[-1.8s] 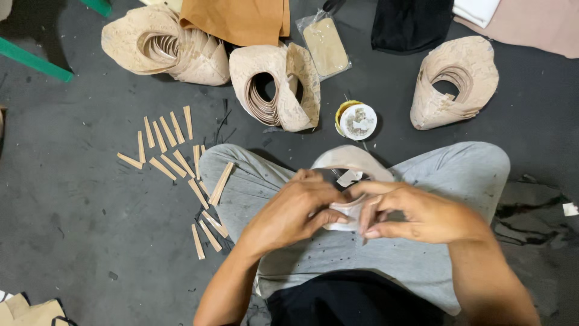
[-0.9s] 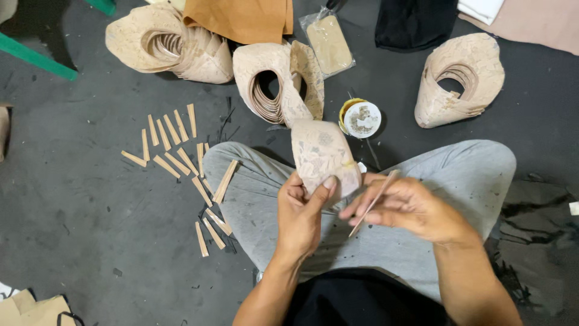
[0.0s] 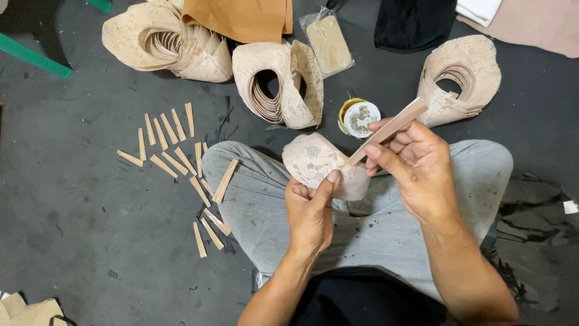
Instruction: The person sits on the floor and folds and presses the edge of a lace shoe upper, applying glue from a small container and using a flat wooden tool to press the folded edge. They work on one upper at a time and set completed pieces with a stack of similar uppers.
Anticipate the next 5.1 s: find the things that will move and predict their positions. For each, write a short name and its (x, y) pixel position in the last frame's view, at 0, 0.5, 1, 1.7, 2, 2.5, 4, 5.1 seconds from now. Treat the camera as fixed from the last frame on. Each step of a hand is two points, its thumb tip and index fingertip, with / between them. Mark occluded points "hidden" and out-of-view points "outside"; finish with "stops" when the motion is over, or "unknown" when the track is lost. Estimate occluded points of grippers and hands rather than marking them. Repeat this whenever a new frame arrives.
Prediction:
beige lace shoe upper: (323, 165) (322, 167) (323, 168) (320, 181) (317, 180) (317, 174) (311, 180) (374, 132)
tapered tan strip: (387, 130) (385, 137) (386, 140) (382, 151) (381, 154) (385, 159) (347, 169) (361, 172)
left hand: (333, 176)/(323, 159) (335, 180)/(326, 164) (335, 182)/(326, 165) (345, 190)/(333, 173) (343, 190)/(329, 175) (345, 187)/(329, 171) (344, 198)/(335, 181) (339, 193)/(333, 168)
right hand: (371, 148)/(371, 127) (369, 155)/(369, 136) (369, 159)/(369, 139) (365, 167)/(365, 149) (363, 172)/(363, 154) (370, 170)/(370, 157) (361, 197)/(379, 139) (419, 148)/(405, 126)

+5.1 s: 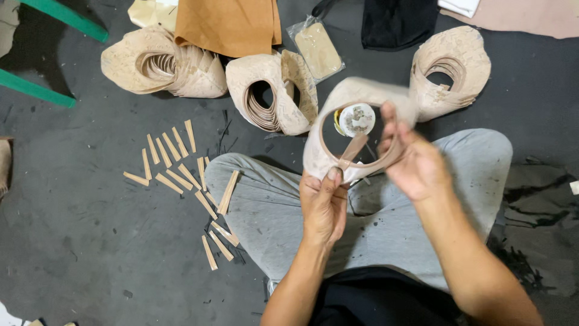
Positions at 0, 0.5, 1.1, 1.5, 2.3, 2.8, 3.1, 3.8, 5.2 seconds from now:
beige lace shoe upper: (362, 113) (403, 125) (371, 249) (388, 248) (391, 259) (396, 255) stops
tapered tan strip: (353, 149) (346, 177) (360, 165) (359, 175) (357, 173) (359, 175) (359, 172) (359, 177) (363, 174)
left hand: (335, 169)/(329, 149) (342, 172)/(351, 161) (333, 175)/(336, 166) (345, 182)/(343, 170) (344, 184)/(348, 176) (350, 187)/(351, 178) (345, 184)/(341, 169) (353, 187)/(355, 182) (359, 188)/(358, 182)
right hand: (403, 123)/(390, 107) (411, 179)/(411, 109) (375, 182)/(369, 155) (374, 186)/(374, 173) (375, 187)/(373, 177) (377, 188)/(378, 180) (372, 186)/(373, 173) (364, 188)/(365, 174) (359, 179)/(334, 132)

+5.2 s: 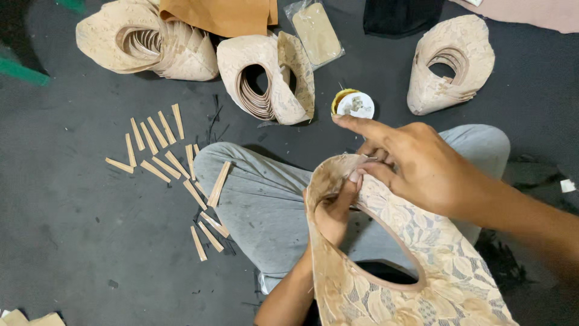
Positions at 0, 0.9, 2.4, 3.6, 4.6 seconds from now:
beige lace shoe upper: (398, 254) (402, 236) (324, 184) (363, 151) (371, 159)
tapered tan strip: (364, 163) hidden (348, 153) hidden hidden
left hand: (358, 178)/(357, 172) (346, 184)/(347, 177) (336, 170)/(335, 172) (321, 167)/(336, 164) (352, 166)/(353, 175)
right hand: (361, 169)/(336, 117) (357, 165)/(347, 106) (391, 120)/(393, 76) (386, 161)/(396, 110) (385, 173)/(410, 110)

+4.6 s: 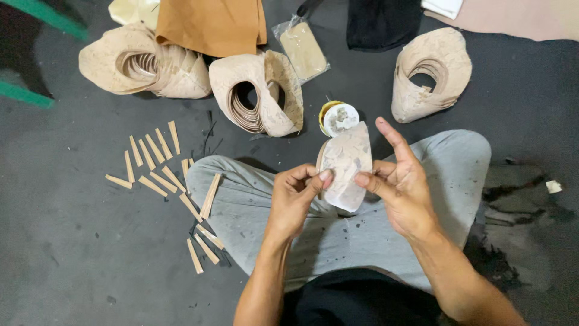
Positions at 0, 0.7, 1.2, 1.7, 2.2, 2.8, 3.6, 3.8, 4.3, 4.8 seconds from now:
beige lace shoe upper: (346, 167) outside hidden hidden hidden hidden hidden hidden hidden hidden
beige lace shoe upper: (282, 93) (282, 93) (282, 93) (282, 93) (282, 93) (282, 93) (312, 143) (307, 164) (315, 181) (313, 181)
tapered tan strip: (211, 196) (211, 196) (211, 196) (218, 183) (298, 152) (355, 155) (384, 152) (363, 163) (371, 135) (350, 134)
left hand: (328, 173)/(331, 182) (302, 182)/(306, 168) (236, 191)/(239, 180) (216, 199)/(203, 193) (266, 168)/(266, 159) (304, 122)/(284, 113) (306, 155)/(302, 133) (308, 173)/(312, 158) (316, 183)/(312, 170) (315, 183)/(313, 173)
right hand: (357, 178)/(380, 120) (478, 18)/outside (355, 104)/(352, 84) (252, 171)/(238, 151) (302, 150)/(299, 145) (348, 162)/(351, 146) (373, 170)/(372, 146) (352, 180)/(348, 163) (355, 154)/(353, 138) (336, 156)/(336, 139)

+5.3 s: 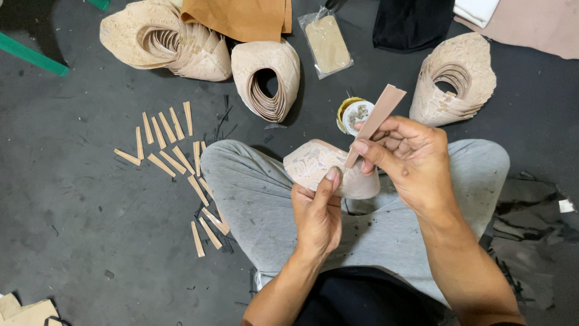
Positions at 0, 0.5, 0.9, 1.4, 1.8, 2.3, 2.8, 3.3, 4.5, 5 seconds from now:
beige lace shoe upper: (329, 169) (329, 170) (325, 170) (324, 170) (322, 166) (327, 166) (329, 165) (325, 154) (314, 158) (366, 100)
tapered tan strip: (375, 124) (374, 126) (371, 129) (369, 131) (371, 130) (373, 134) (370, 127) (376, 124) (339, 145) (364, 128)
left hand: (330, 173)/(331, 162) (330, 174)/(329, 163) (341, 176)/(328, 158) (340, 174)/(326, 160) (340, 171)/(327, 155) (344, 173)/(328, 152) (345, 169)/(329, 147) (346, 170)/(329, 143) (337, 163)/(327, 147) (333, 166)/(330, 146)
right hand: (359, 147)/(359, 129) (357, 147)/(356, 129) (355, 149)/(353, 133) (353, 149)/(352, 133) (355, 151)/(353, 133) (357, 151)/(360, 134) (360, 145)/(357, 131) (360, 142)/(362, 126) (353, 161)/(375, 94) (406, 112)/(395, 105)

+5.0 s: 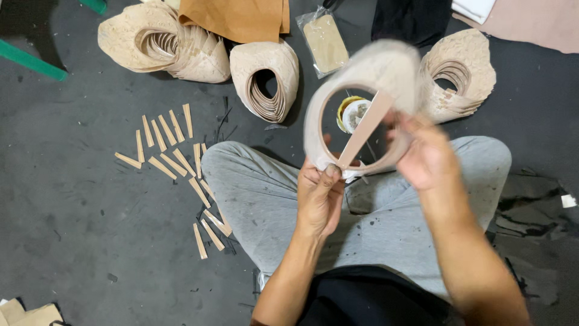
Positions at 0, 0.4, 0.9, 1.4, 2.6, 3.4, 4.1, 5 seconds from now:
beige lace shoe upper: (366, 100) (413, 62) (408, 90) (379, 211) (369, 243) (357, 238) (354, 234) (365, 238)
tapered tan strip: (365, 129) (341, 172) (339, 172) hidden (357, 161) (355, 155) stops
left hand: (335, 167)/(332, 147) (332, 174)/(337, 144) (333, 168)/(337, 155) (332, 168)/(334, 166) (342, 174)/(346, 171) (341, 175)/(345, 171) (345, 175)/(345, 179) (347, 171)/(351, 176)
right hand: (408, 111)/(397, 104) (437, 91)/outside (418, 147)/(492, 46) (364, 158)/(351, 70) (357, 137)/(328, 86) (353, 128)/(321, 94) (358, 128)/(324, 98) (353, 145)/(323, 114)

